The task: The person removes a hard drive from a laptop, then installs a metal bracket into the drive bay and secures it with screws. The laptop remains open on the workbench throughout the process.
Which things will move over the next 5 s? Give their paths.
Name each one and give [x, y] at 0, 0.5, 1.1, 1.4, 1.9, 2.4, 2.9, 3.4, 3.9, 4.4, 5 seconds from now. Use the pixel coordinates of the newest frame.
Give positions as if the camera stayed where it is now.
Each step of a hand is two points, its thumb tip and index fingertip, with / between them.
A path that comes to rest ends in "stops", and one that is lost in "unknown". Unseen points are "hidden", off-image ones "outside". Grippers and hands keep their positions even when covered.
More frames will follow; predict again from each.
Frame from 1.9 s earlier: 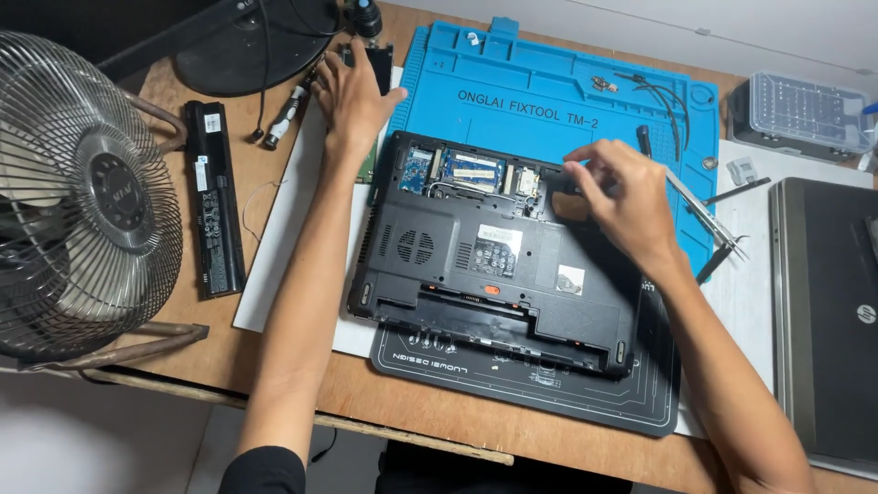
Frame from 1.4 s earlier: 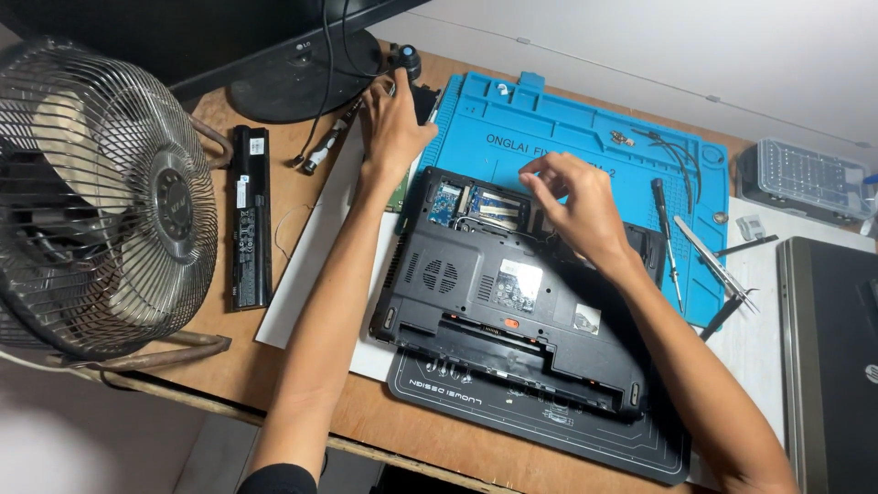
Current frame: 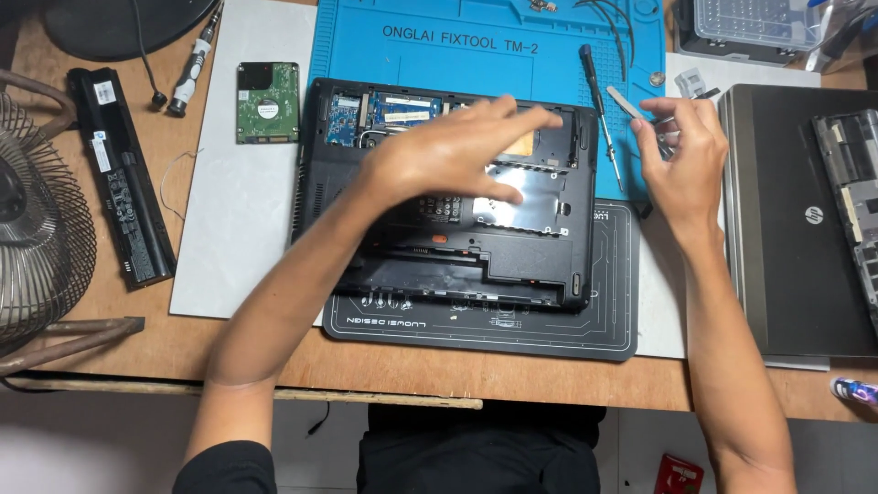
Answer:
black screwdriver with blue cap: [602, 118] [599, 111] [624, 56] [551, 3] [387, 2] [425, 9] [546, 246] [556, 256] [565, 248] stops
left hand: [513, 211]/[556, 126] [322, 36]/[289, 1] [326, 58]/outside [320, 53]/outside [320, 60]/outside [336, 75]/outside [450, 182]/[452, 179] [456, 265]/[451, 255] [459, 275]/[455, 273] [457, 266]/[453, 265] [457, 262]/[460, 259]
right hand: [640, 120]/[642, 107] [610, 101]/[616, 103] [646, 50]/[637, 44] outside outside outside [590, 214]/[601, 192] [594, 225]/[604, 209] [609, 229]/[620, 215] [617, 231]/[628, 220] [617, 238]/[629, 225]

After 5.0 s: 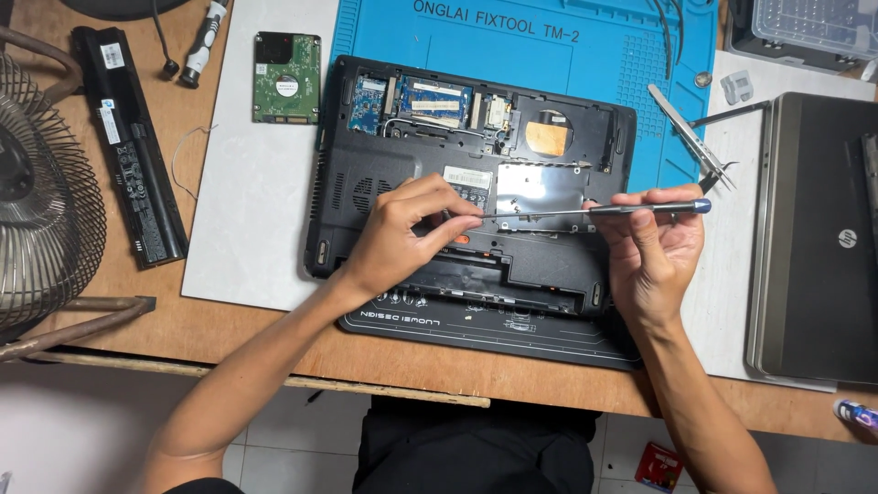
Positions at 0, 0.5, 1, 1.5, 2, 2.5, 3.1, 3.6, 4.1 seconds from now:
black screwdriver with blue cap: [595, 210] [600, 217] [674, 337] [669, 337] [675, 333] [667, 323] [665, 307] [652, 268] [651, 280]
left hand: [477, 221]/[481, 218] [474, 223]/[478, 217] [497, 267]/[502, 195] [496, 235]/[505, 195] [481, 221]/[487, 206] [487, 220]/[489, 211] [471, 211]/[474, 216] [504, 251]/[510, 241] [500, 255]/[511, 242]
right hand: [643, 208]/[656, 196] [640, 219]/[664, 206] [679, 342]/[753, 369] [676, 371]/[743, 371] [718, 355]/[756, 362] [687, 344]/[739, 344] [663, 317]/[739, 316] [682, 276]/[791, 294] [684, 290]/[799, 322]

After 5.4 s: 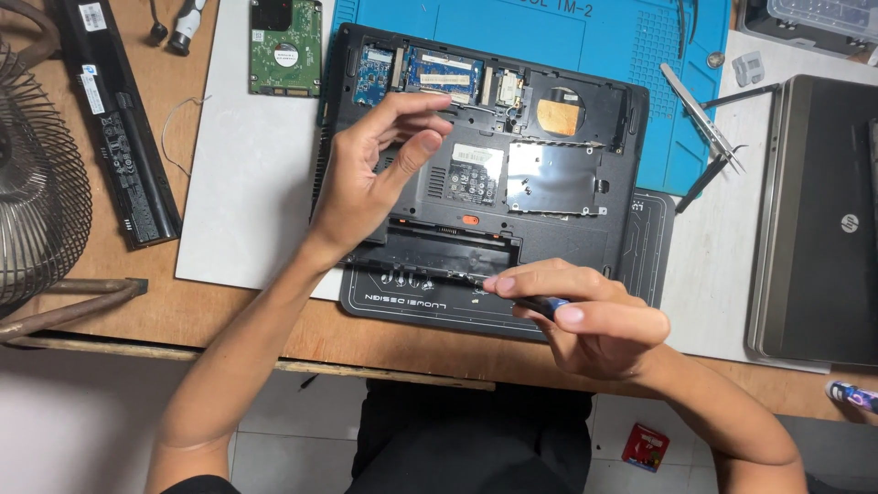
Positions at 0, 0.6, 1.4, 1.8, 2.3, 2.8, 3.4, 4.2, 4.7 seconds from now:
black screwdriver with blue cap: [532, 302] [501, 298] [486, 323] [500, 307] [574, 195] [613, 200] [628, 218] [618, 211] [429, 287]
left hand: [438, 141]/[448, 102] [448, 147]/[458, 110] [452, 158]/[461, 140] [450, 159]/[463, 146] [466, 186]/[478, 178] [484, 218]/[487, 197] [483, 216]/[488, 207] [479, 212]/[482, 205] [366, 76]/[392, 72]
right hand: [533, 309]/[573, 314] [495, 316]/[525, 309] [497, 342]/[501, 348] [487, 324]/[526, 326] [581, 205]/[663, 193] [642, 198]/[759, 208] [668, 216]/[665, 184] [642, 210]/[768, 220] [442, 291]/[477, 302]

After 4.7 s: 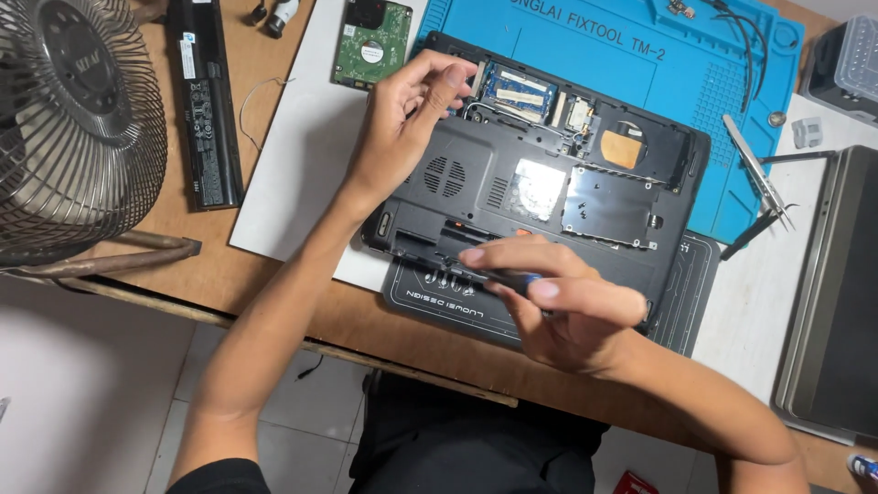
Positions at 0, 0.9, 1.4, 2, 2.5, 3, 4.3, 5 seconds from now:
black screwdriver with blue cap: [502, 277] [418, 274] [414, 277] [398, 277] [402, 255] [763, 184] [662, 140] [811, 119]
left hand: [460, 77]/[478, 78] [458, 79]/[483, 85] [459, 79]/[485, 88] [465, 86]/[486, 94] [474, 89]/[492, 95] [497, 127]/[500, 117] [520, 188]/[516, 176] [441, 94]/[422, 70]
right hand: [507, 285]/[554, 296] [406, 298]/[444, 275] [398, 292]/[442, 278] [380, 298]/[411, 285] [426, 267]/[401, 263] [791, 176]/[830, 156] [684, 132]/[718, 110] [815, 85]/[841, 54]

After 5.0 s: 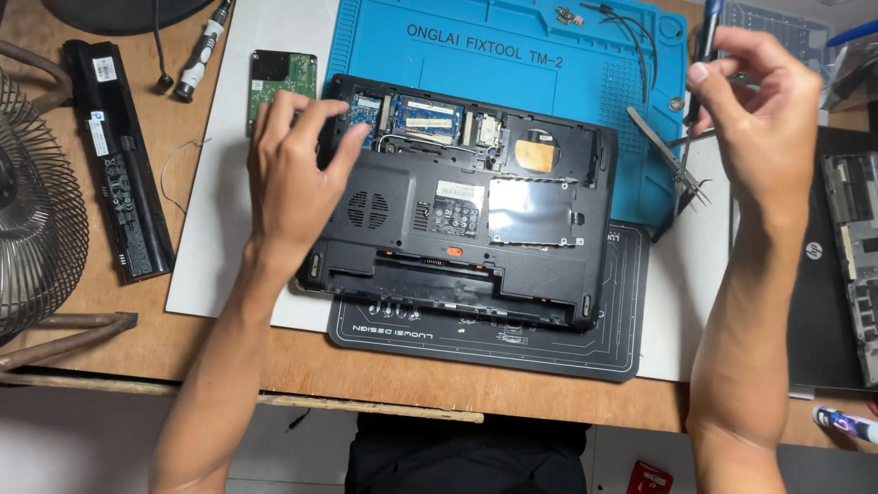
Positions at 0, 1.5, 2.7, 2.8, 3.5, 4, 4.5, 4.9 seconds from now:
metal hard drive bracket with black sheet: [530, 211] [535, 212] [577, 160] [563, 178] [643, 134] [681, 119] [710, 84] [727, 45]
black screwdriver with blue cap: [694, 99] [690, 175] stops
hard drive with green circuit board: [283, 85] [283, 39] [342, 89] [336, 88] [336, 97] [395, 114] [414, 129] [416, 125]
left hand: [362, 127]/[340, 108] [258, 46]/outside [301, 73]/[371, 54] [294, 64]/[366, 58] [290, 68]/[373, 60] [372, 160]/[394, 84] [390, 129]/[396, 96] [392, 114]/[396, 82]
right hand: [691, 68]/[709, 37] [546, 192]/[537, 178] [606, 138]/[596, 110] [593, 153]/[574, 116] [677, 108]/[664, 87] [699, 96]/[687, 73] [723, 76]/[727, 42] [774, 23]/[748, 18]

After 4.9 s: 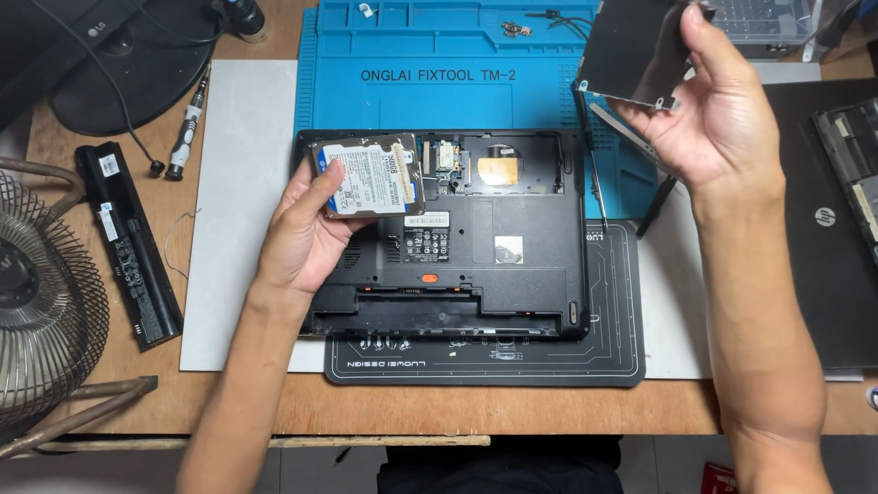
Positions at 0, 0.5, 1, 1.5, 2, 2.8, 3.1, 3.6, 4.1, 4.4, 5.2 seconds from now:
metal hard drive bracket with black sheet: [637, 51] [613, 83] [564, 105] [566, 100] [571, 95] [588, 83] [591, 82] [589, 80] [446, 193] [426, 215] [424, 215]
hard drive with green circuit board: [365, 176] [377, 183] [382, 184] [380, 182] [312, 200] [335, 212] [339, 215] [351, 186] [386, 194] [401, 207] [394, 204]
left hand: [340, 170]/[345, 138] [358, 189]/[363, 156] [359, 188]/[369, 158] [359, 194]/[363, 156] [288, 159]/[344, 131] [315, 178]/[382, 137] [317, 176]/[384, 141] [336, 171]/[359, 124] [335, 172]/[398, 140] [337, 181]/[430, 172] [413, 238]/[440, 189]
right hand: [688, 17]/[669, 13] [619, 54]/[619, 49] [591, 77]/[557, 43] [614, 71]/[525, 70] [620, 63]/[530, 68] [642, 49]/[547, 53] [644, 49]/[549, 50] [645, 48]/[548, 53] [433, 244]/[445, 159] [420, 257]/[425, 183] [418, 257]/[423, 184]

